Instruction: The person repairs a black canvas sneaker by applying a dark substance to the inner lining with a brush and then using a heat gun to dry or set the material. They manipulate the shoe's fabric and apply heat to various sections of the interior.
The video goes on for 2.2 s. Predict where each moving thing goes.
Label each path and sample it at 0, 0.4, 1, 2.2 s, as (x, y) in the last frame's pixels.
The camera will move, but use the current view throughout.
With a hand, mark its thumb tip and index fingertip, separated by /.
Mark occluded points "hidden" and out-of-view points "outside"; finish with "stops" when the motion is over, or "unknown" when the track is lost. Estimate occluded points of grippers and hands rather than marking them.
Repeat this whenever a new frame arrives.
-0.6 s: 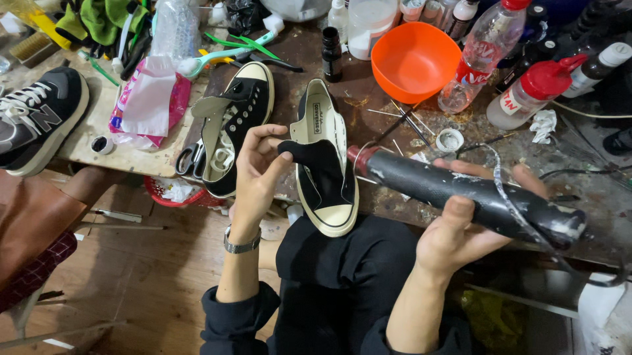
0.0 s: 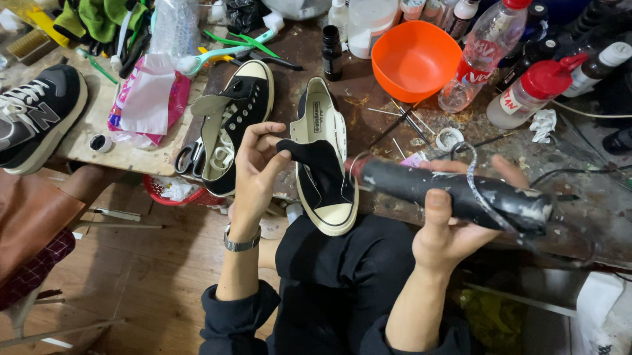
black heat gun with red nozzle: (449, 194) (448, 200) (450, 218) (404, 222)
left hand: (288, 150)/(280, 130) (295, 144)/(287, 124) (249, 144)/(288, 119) (254, 111)/(306, 98)
right hand: (438, 187)/(493, 161) (436, 202)/(503, 177) (434, 239)/(518, 212) (377, 238)/(431, 199)

